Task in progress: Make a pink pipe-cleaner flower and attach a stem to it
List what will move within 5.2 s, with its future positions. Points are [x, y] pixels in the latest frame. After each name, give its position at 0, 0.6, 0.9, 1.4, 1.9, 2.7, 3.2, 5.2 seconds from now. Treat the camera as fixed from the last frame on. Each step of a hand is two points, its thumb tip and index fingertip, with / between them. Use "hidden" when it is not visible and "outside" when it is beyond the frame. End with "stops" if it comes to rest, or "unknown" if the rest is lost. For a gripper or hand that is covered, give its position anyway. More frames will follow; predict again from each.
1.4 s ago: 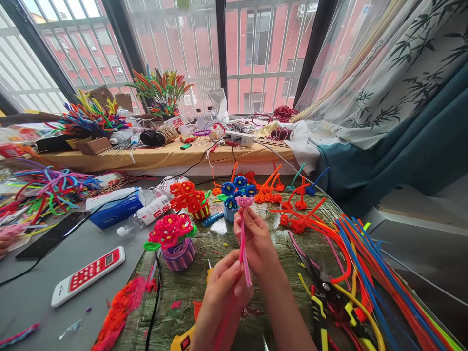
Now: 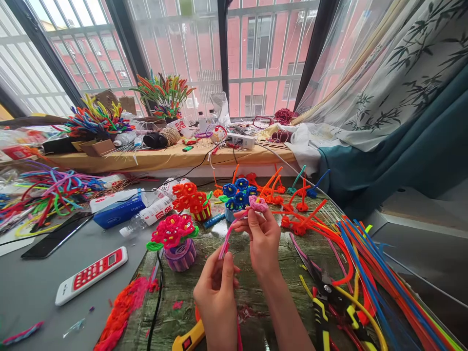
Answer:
pink pipe-cleaner flower with long stem: [233, 227] [240, 234] [238, 237] [238, 236] [235, 237] [243, 238] [244, 243] [241, 237]
left hand: [234, 254]/[228, 248] [236, 261]/[238, 271] [237, 266]/[234, 269] [233, 272]/[234, 259] [227, 268]/[224, 255] [237, 277]/[236, 280] [246, 293]/[246, 308] [242, 289]/[238, 286]
right hand: [248, 210]/[248, 212] [250, 211]/[250, 213] [245, 212]/[245, 216] [245, 212]/[244, 213] [242, 212]/[242, 215] [247, 215]/[245, 215] [244, 219]/[242, 222] [250, 217]/[244, 216]

